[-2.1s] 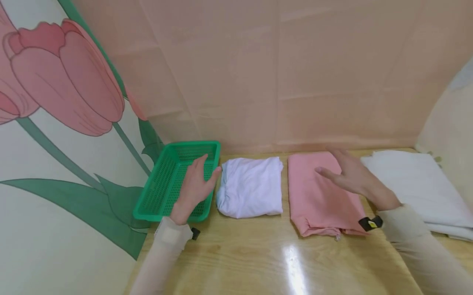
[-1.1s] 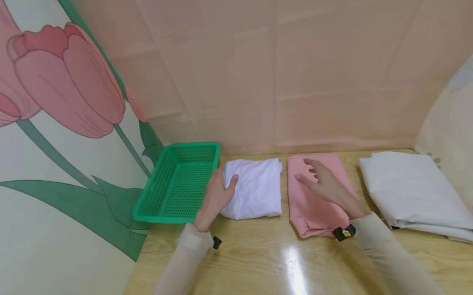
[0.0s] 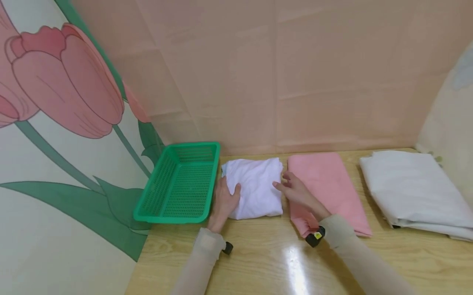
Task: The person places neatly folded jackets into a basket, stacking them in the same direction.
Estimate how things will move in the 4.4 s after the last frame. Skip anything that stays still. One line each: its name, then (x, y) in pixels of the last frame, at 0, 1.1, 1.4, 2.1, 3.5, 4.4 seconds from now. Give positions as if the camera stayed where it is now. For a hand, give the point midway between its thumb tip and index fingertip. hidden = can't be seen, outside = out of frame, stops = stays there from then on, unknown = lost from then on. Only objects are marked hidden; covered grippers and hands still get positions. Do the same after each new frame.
folded lavender jacket: (253, 188) (254, 189) (256, 189) (257, 183) (216, 169) (194, 170)
left hand: (241, 180) (240, 185) (242, 184) (241, 174) (199, 160) (175, 158)
right hand: (287, 178) (280, 180) (282, 177) (285, 169) (247, 156) (228, 153)

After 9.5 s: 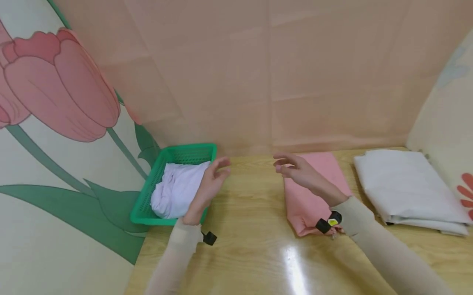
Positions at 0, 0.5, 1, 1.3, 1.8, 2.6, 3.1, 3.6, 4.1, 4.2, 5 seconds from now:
folded pink jacket: (319, 193) (319, 193) (319, 193) (319, 193) (319, 193) (319, 194) (318, 195) (315, 196) (311, 196) (310, 196) (305, 197)
left hand: (239, 164) (258, 170) (274, 172) (281, 176) (291, 182) (306, 187) (305, 191) (302, 193) (298, 190) (298, 191) (295, 192)
right hand: (283, 162) (307, 166) (324, 168) (331, 170) (344, 173) (347, 181) (344, 181) (338, 183) (335, 184) (334, 184) (327, 185)

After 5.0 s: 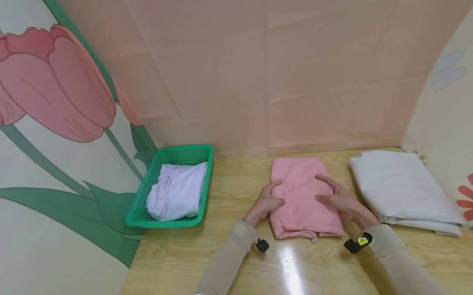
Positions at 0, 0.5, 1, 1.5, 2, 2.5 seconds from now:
folded pink jacket: (303, 197) (295, 196) (283, 192) (265, 183) (250, 175) (233, 170)
left hand: (292, 193) (283, 184) (270, 177) (253, 169) (238, 163) (220, 157)
right hand: (325, 186) (317, 177) (305, 171) (288, 162) (273, 154) (256, 148)

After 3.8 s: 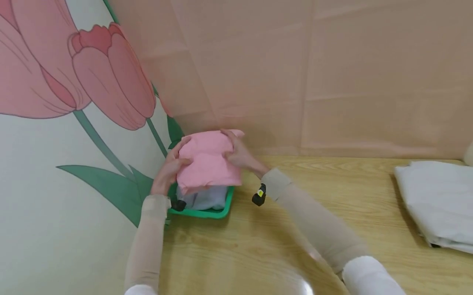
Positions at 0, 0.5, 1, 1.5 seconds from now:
folded pink jacket: (208, 159) (201, 175) (205, 179) (208, 176)
left hand: (200, 148) (197, 163) (199, 173) (202, 169)
right hand: (230, 142) (224, 160) (228, 169) (231, 166)

